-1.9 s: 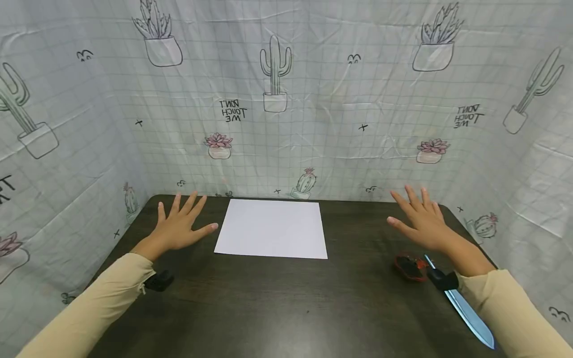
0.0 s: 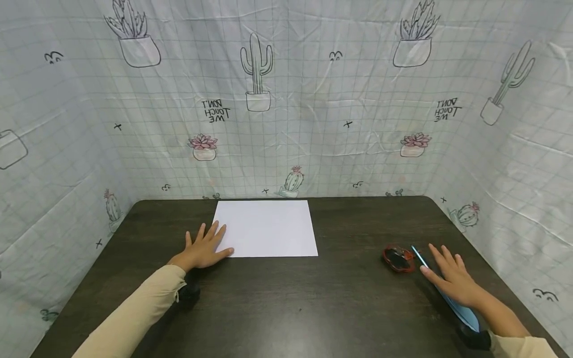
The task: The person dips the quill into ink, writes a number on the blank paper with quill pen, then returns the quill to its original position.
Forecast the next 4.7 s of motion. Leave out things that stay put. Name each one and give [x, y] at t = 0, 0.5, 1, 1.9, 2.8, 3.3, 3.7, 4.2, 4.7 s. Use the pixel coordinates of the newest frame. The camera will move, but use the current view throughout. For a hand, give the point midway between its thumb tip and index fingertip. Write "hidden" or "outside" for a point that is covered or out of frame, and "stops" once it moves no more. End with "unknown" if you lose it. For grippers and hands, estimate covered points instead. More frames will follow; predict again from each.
blue feather quill pen: [452, 303] [452, 303] [450, 300] [443, 295] [431, 284] [423, 279] [412, 267] [463, 268] [472, 260]
right hand: [434, 254] [433, 258] [433, 264] [429, 266] [420, 252] [419, 240] [427, 235] [435, 234] [433, 238]

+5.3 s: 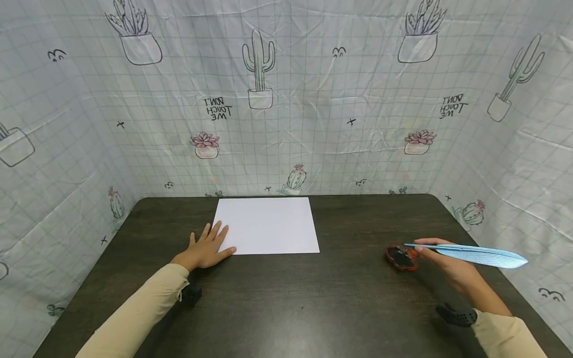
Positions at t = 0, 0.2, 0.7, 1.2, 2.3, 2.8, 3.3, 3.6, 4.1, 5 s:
blue feather quill pen: [472, 255] [462, 249] [450, 241] [440, 234] [435, 235] stops
right hand: [421, 245] [420, 247] [416, 248] [413, 250] stops

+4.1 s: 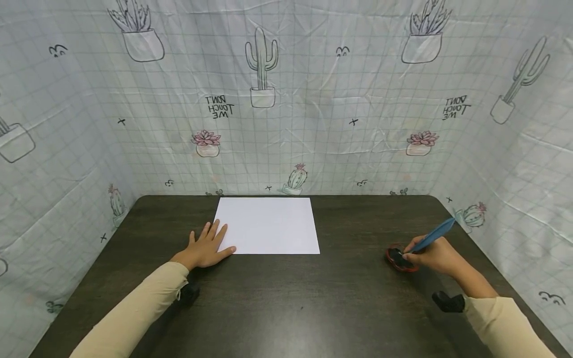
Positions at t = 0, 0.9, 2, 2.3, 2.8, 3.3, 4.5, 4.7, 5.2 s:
blue feather quill pen: [432, 237] [434, 236] [370, 221] [356, 218] [333, 209] [318, 209] [294, 209] stops
right hand: [411, 255] [412, 253] [346, 225] [332, 222] [315, 214] [302, 210] [287, 207] stops

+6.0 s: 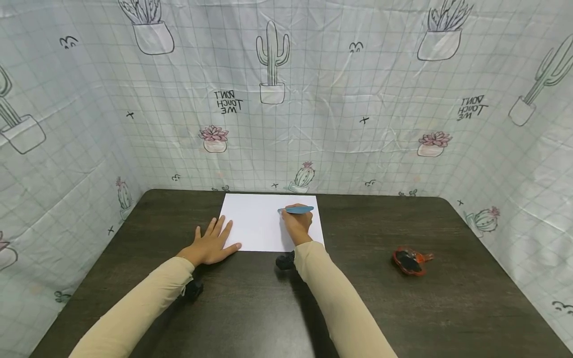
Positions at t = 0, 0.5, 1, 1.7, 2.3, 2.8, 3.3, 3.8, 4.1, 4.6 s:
blue feather quill pen: [296, 210] [296, 212] [294, 211] [290, 211] [291, 212] [293, 215] [297, 217] [303, 218] [305, 218] [309, 218]
right hand: [294, 211] [294, 211] [290, 212] [286, 214] [285, 218] [286, 223] [289, 226] [294, 228] [297, 228] [301, 225]

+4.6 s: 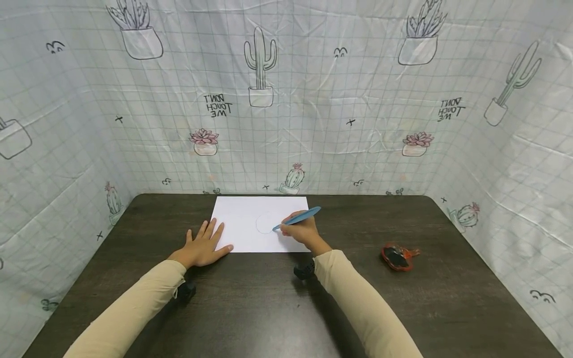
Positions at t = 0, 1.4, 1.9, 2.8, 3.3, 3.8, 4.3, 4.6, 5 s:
blue feather quill pen: [299, 218] [293, 218] [288, 221] [283, 223] [282, 224] [287, 215] [302, 206] [313, 203] [336, 202]
right hand: [291, 225] [286, 219] [282, 221] [275, 225] [275, 225] [279, 217] [291, 208] [301, 204] [320, 202]

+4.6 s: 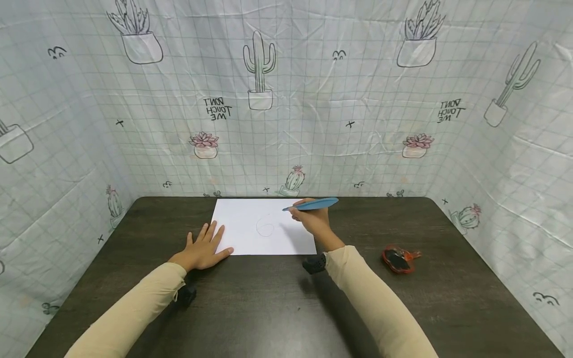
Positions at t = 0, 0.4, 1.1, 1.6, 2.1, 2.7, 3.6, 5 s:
blue feather quill pen: [313, 205] [336, 204] [386, 215] [415, 226] [435, 233] [431, 253] [407, 250] [422, 268]
right hand: [301, 206] [320, 204] [364, 212] [386, 218] [404, 221] [414, 229] [409, 226] [424, 235]

